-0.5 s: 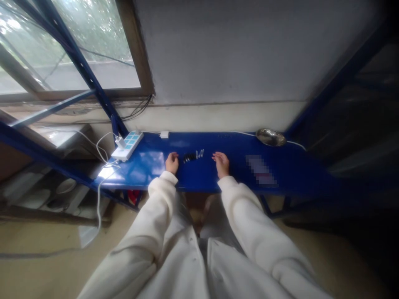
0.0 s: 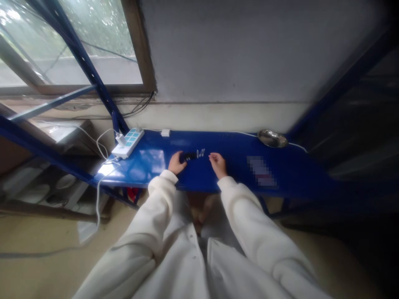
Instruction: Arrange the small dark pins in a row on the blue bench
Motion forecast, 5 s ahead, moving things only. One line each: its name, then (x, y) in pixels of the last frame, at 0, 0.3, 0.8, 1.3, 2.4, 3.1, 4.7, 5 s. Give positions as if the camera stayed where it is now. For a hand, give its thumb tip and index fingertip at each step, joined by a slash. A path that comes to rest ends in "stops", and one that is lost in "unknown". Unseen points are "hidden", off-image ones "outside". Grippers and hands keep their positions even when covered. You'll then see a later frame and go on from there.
small dark pin with silver end: (188, 157) (188, 157) (188, 157) (190, 146) (195, 146) (212, 152) stops
left hand: (185, 163)/(183, 152) (185, 162)/(182, 151) (186, 163)/(185, 151) (193, 147)/(191, 139) (187, 139)/(187, 149) (208, 150)/(204, 153) (186, 160)/(185, 149) (186, 158)/(183, 148)
right hand: (211, 156)/(211, 154) (206, 157)/(205, 156) (201, 157)/(199, 156) (192, 141)/(194, 149) (199, 146)/(197, 152) (212, 155)/(212, 158) (214, 155)/(212, 155) (215, 155)/(213, 153)

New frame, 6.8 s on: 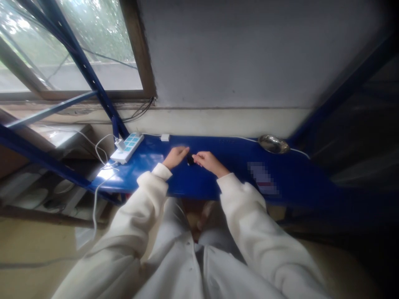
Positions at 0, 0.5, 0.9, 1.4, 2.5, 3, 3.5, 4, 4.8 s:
small dark pin: (191, 154) (191, 153) (192, 154) (198, 154) (210, 155) (214, 149) (212, 149) stops
left hand: (190, 149)/(184, 158) (184, 146)/(180, 154) (188, 149)/(185, 149) (193, 155)/(191, 154) (201, 158)/(199, 156) (211, 151)/(209, 149) (210, 153)/(209, 151) (207, 152)/(206, 148) unknown
right hand: (193, 156)/(195, 163) (193, 154)/(197, 157) (197, 158)/(200, 161) (200, 159)/(198, 162) (207, 161)/(208, 162) (215, 153)/(216, 154) (212, 152)/(211, 151) (212, 153)/(212, 152) (207, 157)/(206, 156)

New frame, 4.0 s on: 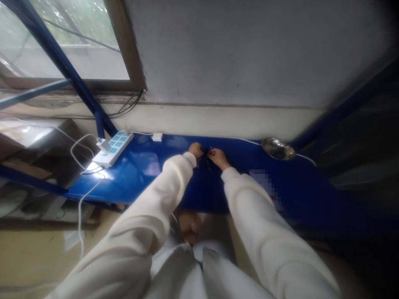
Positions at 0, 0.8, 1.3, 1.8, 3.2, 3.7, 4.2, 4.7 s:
small dark pin: hidden hidden (186, 161) (185, 162) (185, 158) (191, 166) (202, 166) (201, 169)
right hand: (209, 156)/(209, 154) (203, 162)/(202, 160) (191, 161)/(190, 167) (187, 162)/(190, 168) (189, 163)/(191, 165) (191, 171)/(193, 173) (204, 168)/(204, 169) (202, 171)/(202, 171)

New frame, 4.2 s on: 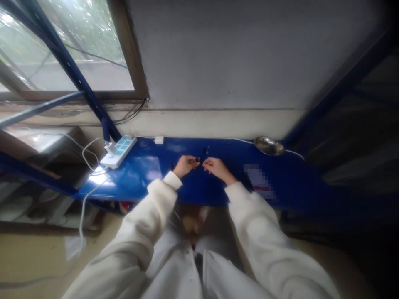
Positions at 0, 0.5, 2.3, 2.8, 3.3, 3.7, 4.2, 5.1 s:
small dark pin: (201, 164) (201, 168) (207, 164) (208, 164) (207, 165) (208, 163) (208, 163) (204, 156)
left hand: (202, 164)/(200, 163) (199, 169)/(198, 169) (172, 171)/(172, 161) (174, 171)/(173, 165) (174, 162)/(170, 162) (176, 160)/(176, 164) (180, 164)/(176, 161) (182, 163)/(178, 160)
right hand: (203, 165)/(203, 166) (202, 170)/(202, 169) (208, 171)/(208, 168) (211, 170)/(210, 166) (209, 169)/(208, 165) (209, 167)/(210, 165) (210, 166)/(211, 167) (207, 162)/(207, 163)

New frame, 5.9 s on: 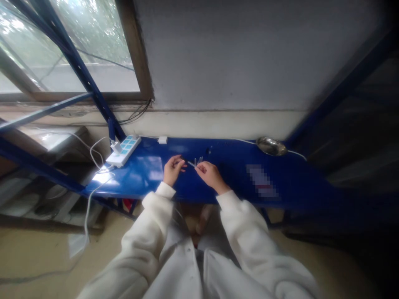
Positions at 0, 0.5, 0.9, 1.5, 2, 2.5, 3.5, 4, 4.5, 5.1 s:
small dark pin: (191, 164) (186, 161) (186, 160) (184, 152) stops
left hand: (184, 162)/(181, 156) (182, 158)/(182, 156) (187, 160)/(186, 161) (187, 156)/(185, 156) (186, 156)/(183, 158) (184, 158)/(182, 159) (175, 159)/(175, 158) (191, 161)/(192, 155) (191, 159)/(190, 158) (185, 159)/(184, 158)
right hand: (197, 168)/(197, 170) (191, 164)/(191, 166) (190, 164)/(189, 166) (199, 159)/(197, 155) (221, 160)/(219, 158) (222, 163)/(220, 161) (216, 164)/(219, 165) (209, 162)/(210, 164) (211, 153)/(209, 151) (209, 168)/(207, 166)

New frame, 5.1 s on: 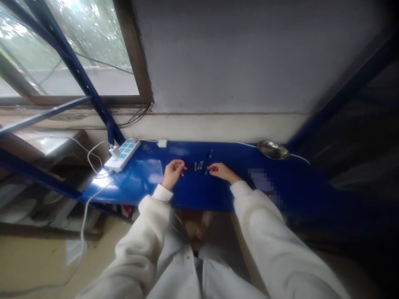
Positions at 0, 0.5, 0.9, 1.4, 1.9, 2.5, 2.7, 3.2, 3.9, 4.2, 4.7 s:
small dark pin with silver end: (206, 171) (207, 171) (200, 166) (200, 166) (196, 163) (195, 164) (194, 165) (177, 157) (177, 159) stops
left hand: (185, 164)/(184, 163) (186, 164)/(184, 163) (192, 163)/(189, 162) (196, 165)/(195, 162) (199, 164)/(196, 161) (199, 168)/(194, 169) (199, 168)/(194, 170) (183, 159)/(181, 159) (178, 163)/(177, 162) stops
right hand: (210, 172)/(208, 170) (206, 173)/(208, 172) (203, 170)/(204, 170) (204, 166)/(204, 167) (199, 167)/(202, 169) (197, 167)/(199, 169) (197, 167)/(198, 169) (207, 162)/(205, 158) (214, 166)/(212, 163) stops

